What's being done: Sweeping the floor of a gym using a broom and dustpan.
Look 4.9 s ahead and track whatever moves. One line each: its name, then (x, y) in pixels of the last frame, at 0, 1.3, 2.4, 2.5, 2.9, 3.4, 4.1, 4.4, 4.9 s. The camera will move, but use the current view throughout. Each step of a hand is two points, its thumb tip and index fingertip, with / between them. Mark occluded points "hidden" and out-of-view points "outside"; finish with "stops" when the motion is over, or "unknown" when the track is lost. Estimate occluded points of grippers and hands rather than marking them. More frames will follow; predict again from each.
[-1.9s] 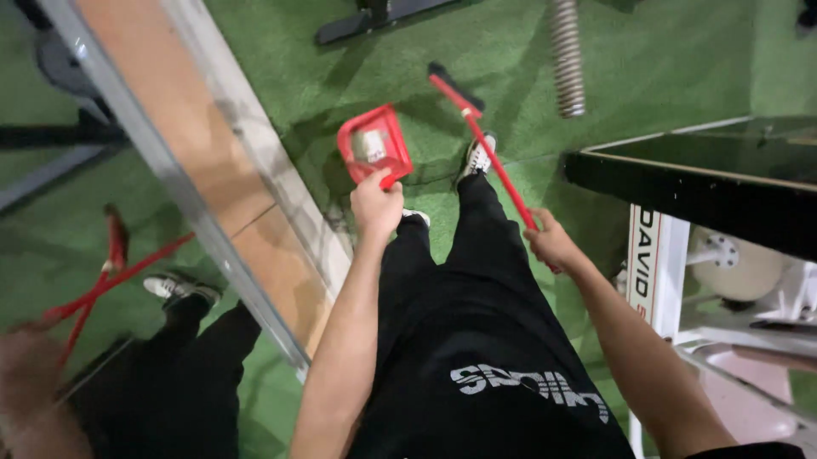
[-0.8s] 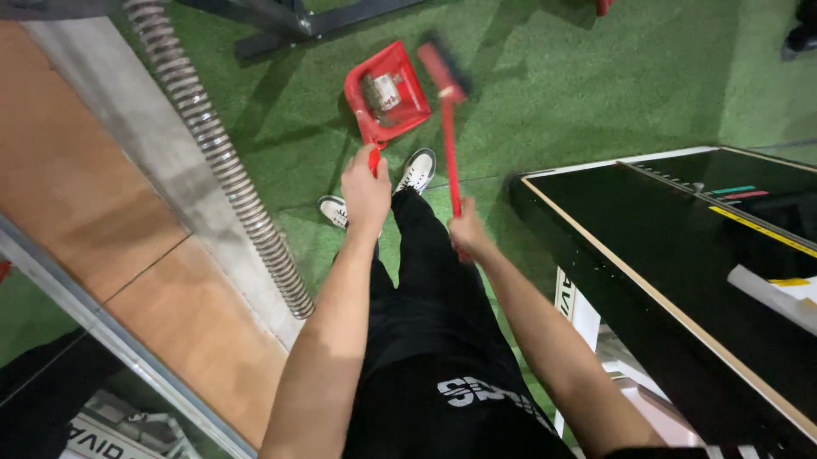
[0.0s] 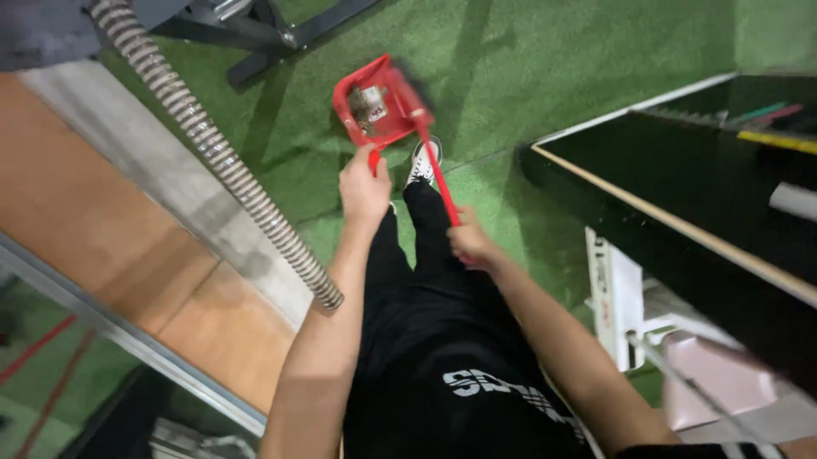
red long-handled dustpan: (375, 106) (469, 145) (653, 68) (674, 49) outside outside outside outside outside
red broom with black bristles: (430, 153) (552, 179) (640, 136) (659, 128) (706, 81) (622, 55) (636, 43) (755, 45) outside
left hand: (380, 160)/(372, 146) (448, 194)/(443, 180) (593, 120)/(590, 101) (607, 99)/(605, 80) outside outside outside outside outside
right hand: (460, 229)/(462, 206) (530, 248)/(541, 228) (590, 226)/(605, 205) (605, 209)/(621, 191) (649, 131)/(663, 123) (601, 153)/(604, 137) (621, 143)/(621, 129) (703, 135)/(708, 124) (788, 76)/(794, 73)

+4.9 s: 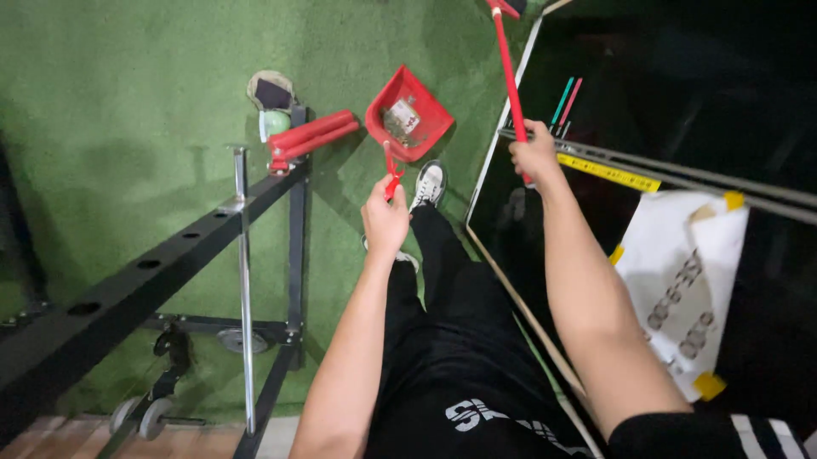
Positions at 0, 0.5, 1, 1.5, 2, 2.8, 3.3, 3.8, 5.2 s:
red long-handled dustpan: (407, 117) (418, 95) (381, 32) outside outside outside outside outside outside
red broom with black bristles: (511, 79) (452, 147) (538, 2) (425, 38) outside outside outside outside outside
left hand: (397, 186)/(389, 175) (441, 150)/(429, 141) (351, 90)/(347, 82) outside outside outside outside outside (83, 12)/(89, 18)
right hand: (513, 150)/(521, 127) (478, 212)/(480, 192) (545, 83)/(552, 60) (425, 124)/(432, 102) (490, 52)/(494, 37) outside outside outside outside

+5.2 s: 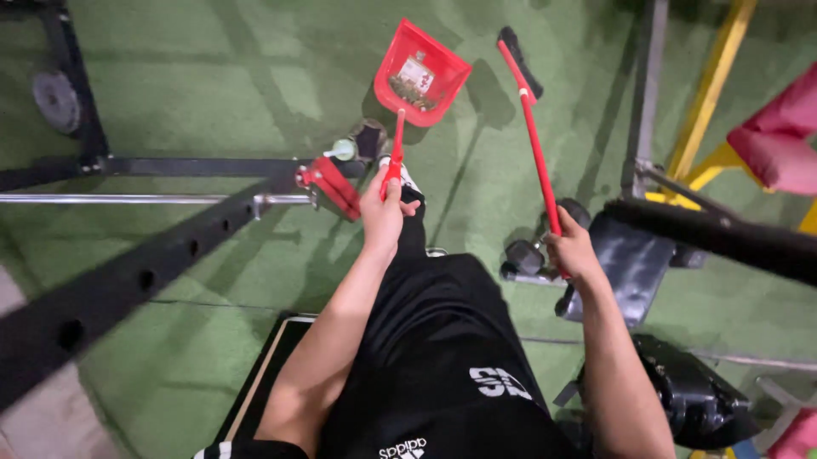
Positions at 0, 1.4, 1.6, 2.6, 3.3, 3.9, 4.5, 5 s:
red long-handled dustpan: (419, 78) (213, 6) (202, 3) (179, 12) (141, 109) (106, 128) (75, 101) outside
red broom with black bristles: (536, 143) (336, 1) outside outside (44, 1) (67, 47) (100, 27) outside
left hand: (394, 180)/(392, 165) (253, 33)/(244, 32) (245, 15)/(237, 19) (203, 73)/(205, 77) (190, 125)/(204, 126) (140, 115)/(156, 118) (112, 79)/(124, 82) (5, 5)/(27, 19)
right hand: (545, 238)/(545, 211) (411, 38)/(398, 28) outside outside outside outside outside outside

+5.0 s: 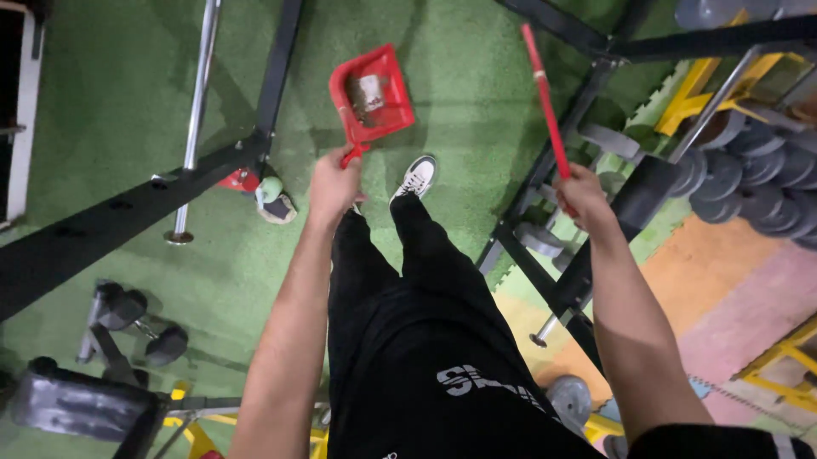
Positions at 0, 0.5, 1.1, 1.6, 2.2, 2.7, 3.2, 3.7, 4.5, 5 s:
red long-handled dustpan: (371, 97) (430, 94) (462, 96) (486, 100) (522, 175) (544, 202) (542, 274) (535, 294) (479, 374) (464, 415)
red broom with black bristles: (549, 115) (470, 156) (492, 170) (499, 233) (439, 265) (452, 305) (459, 296) (470, 314) (403, 384) (404, 440)
left hand: (356, 158)/(355, 145) (413, 130)/(412, 120) (437, 137)/(435, 123) (452, 132)/(454, 122) (491, 177)/(495, 171) (528, 201)/(529, 200) (529, 265)/(530, 262) (529, 286)/(526, 282) (490, 345)/(489, 338) (468, 390)/(469, 381)
right hand: (551, 184)/(552, 173) (493, 237)/(497, 214) (474, 236)/(478, 220) (472, 312)/(481, 296) (400, 281)/(398, 282) (401, 348)/(414, 338) (420, 283)/(420, 285) (403, 351)/(417, 336) (364, 378)/(364, 375) (369, 430)/(374, 428)

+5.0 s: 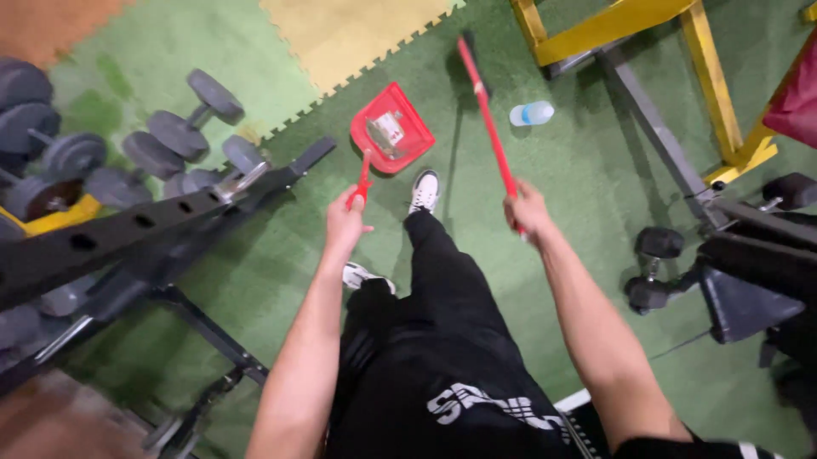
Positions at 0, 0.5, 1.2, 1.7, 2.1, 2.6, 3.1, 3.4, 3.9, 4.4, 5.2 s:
red long-handled dustpan: (391, 131) (404, 107) (415, 108) (430, 126) (505, 173) (609, 204) (655, 196) (671, 200) (688, 206) (743, 239) (740, 332)
red broom with black bristles: (492, 128) (459, 137) (476, 120) (485, 188) (538, 253) (644, 237) (631, 244) (686, 256) (632, 265) (669, 348) (644, 347)
left hand: (359, 197)/(357, 187) (383, 163)/(379, 157) (396, 153)/(390, 150) (418, 171)/(413, 163) (473, 207)/(472, 196) (568, 228)/(560, 219) (635, 235)/(622, 225) (655, 235)/(640, 226) (672, 238)/(660, 226) (722, 257)/(711, 249) (723, 334)/(715, 324)
right hand: (506, 204)/(507, 181) (477, 198)/(473, 191) (484, 188)/(485, 179) (512, 274)/(509, 242) (538, 319)/(543, 296) (630, 299)/(637, 278) (637, 303)/(629, 284) (685, 319)/(677, 301) (627, 321)/(622, 301) (648, 391)/(646, 381) (605, 367)/(601, 364)

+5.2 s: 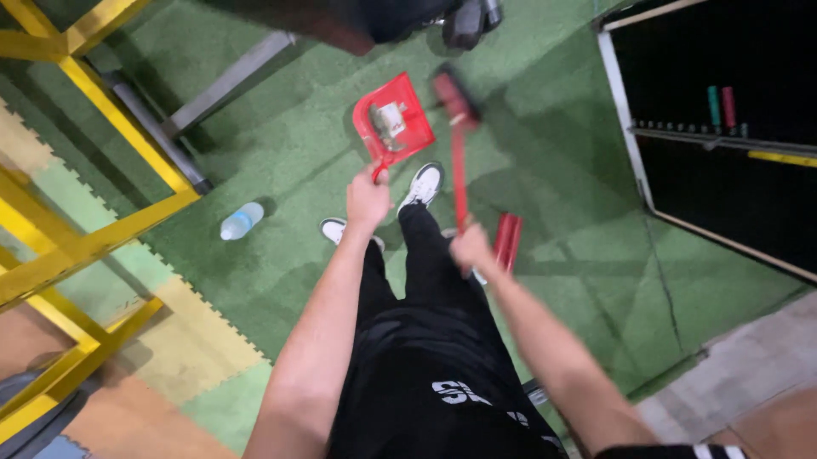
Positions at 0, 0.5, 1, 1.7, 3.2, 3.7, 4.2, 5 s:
red long-handled dustpan: (392, 121) (417, 115) (426, 111) (567, 44) outside outside outside outside
red broom with black bristles: (458, 159) (565, 121) (480, 175) (606, 113) outside outside outside outside
left hand: (383, 171)/(381, 160) (399, 165)/(395, 155) (418, 159)/(412, 147) (513, 82)/(515, 69) outside outside outside outside
right hand: (463, 236)/(464, 231) (566, 193)/(560, 185) (518, 252)/(509, 226) (589, 226)/(606, 198) outside outside outside outside

